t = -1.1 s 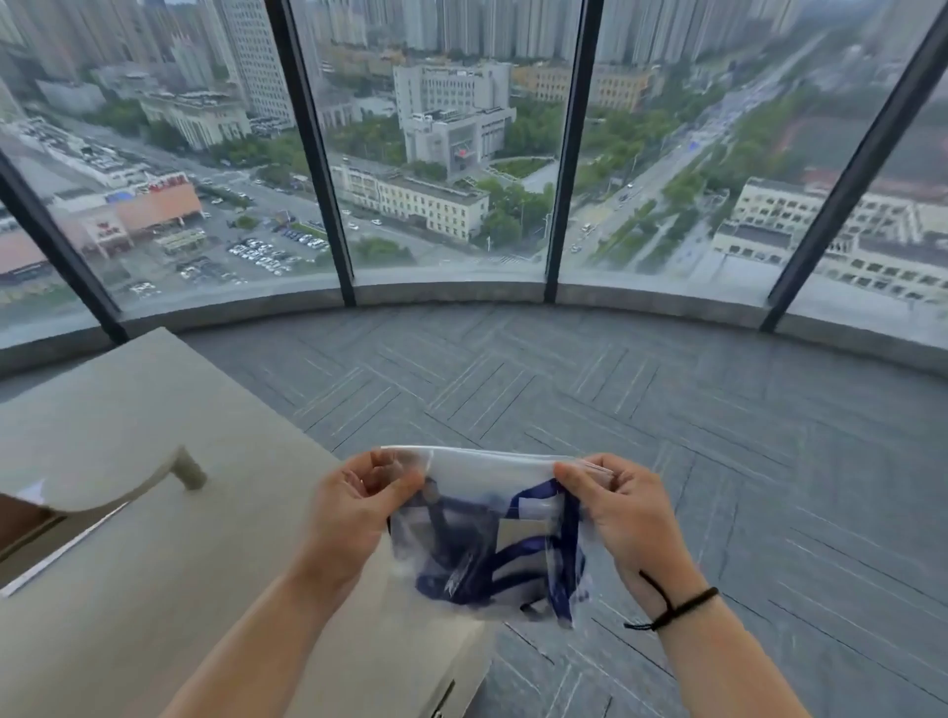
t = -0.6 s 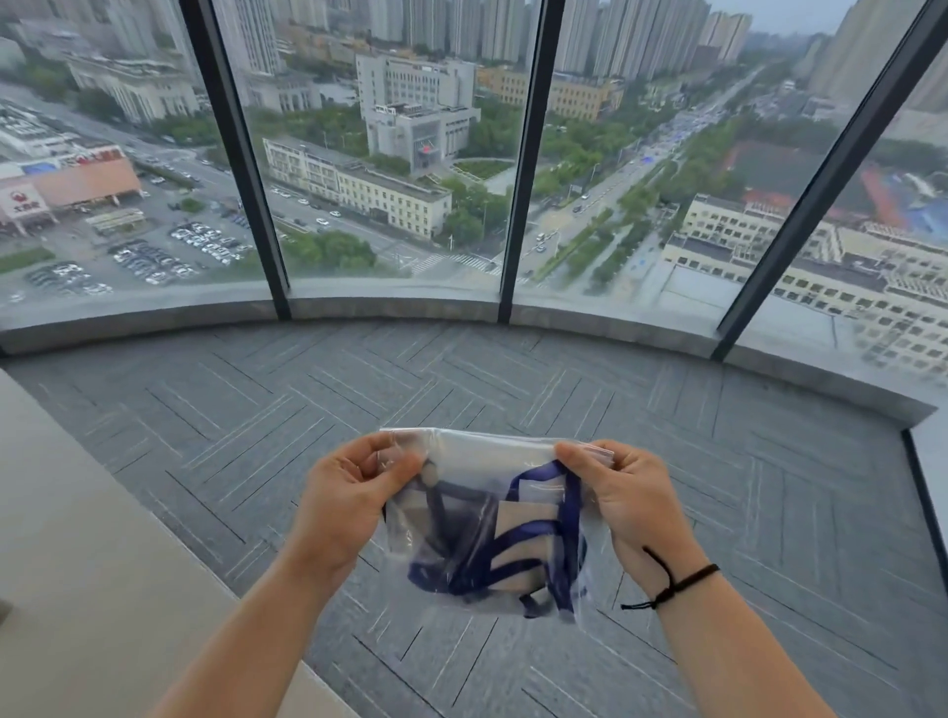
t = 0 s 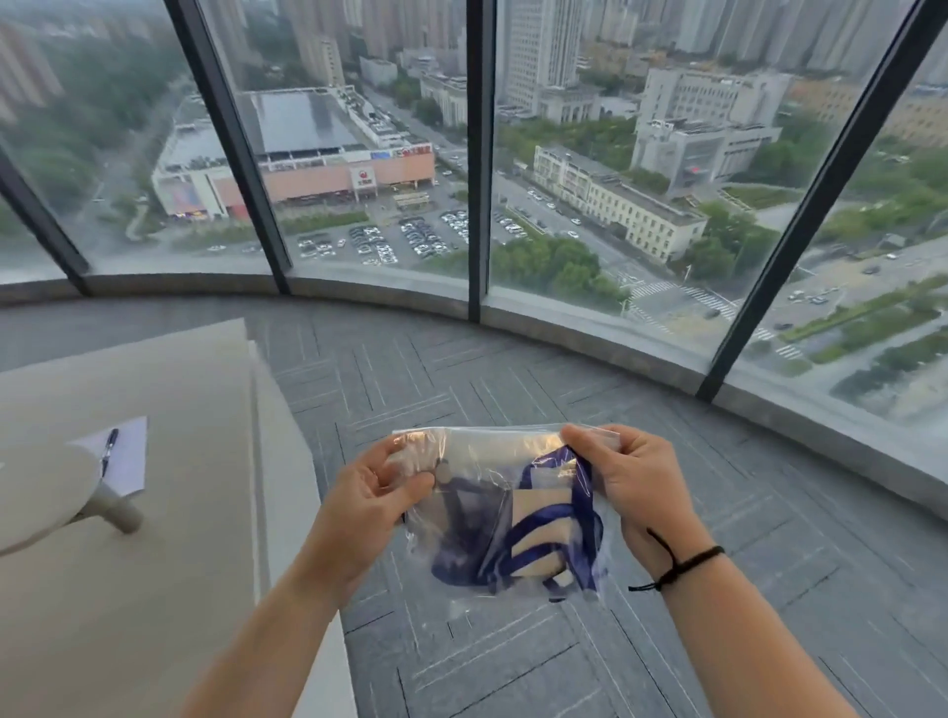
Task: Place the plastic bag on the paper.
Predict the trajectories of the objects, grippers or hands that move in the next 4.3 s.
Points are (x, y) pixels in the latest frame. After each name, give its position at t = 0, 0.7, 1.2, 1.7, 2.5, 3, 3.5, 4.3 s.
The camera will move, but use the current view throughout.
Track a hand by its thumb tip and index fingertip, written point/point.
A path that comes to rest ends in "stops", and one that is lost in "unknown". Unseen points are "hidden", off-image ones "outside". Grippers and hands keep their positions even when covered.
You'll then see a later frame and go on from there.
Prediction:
clear plastic bag with blue lanyards: (505, 514) (303, 315) (231, 265) (168, 233) (105, 253) (43, 312) (9, 415) (26, 455)
left hand: (430, 480)/(435, 447) (246, 322)/(239, 301) (179, 275)/(167, 261) (119, 242)/(109, 229) (97, 266)/(73, 261) (57, 321)/(39, 322) (55, 403)/(37, 423) (69, 449)/(72, 458)
right hand: (565, 431)/(563, 445) (310, 261)/(314, 273) (212, 223)/(218, 236) (141, 200)/(152, 210) (44, 235)/(59, 247) outside outside outside

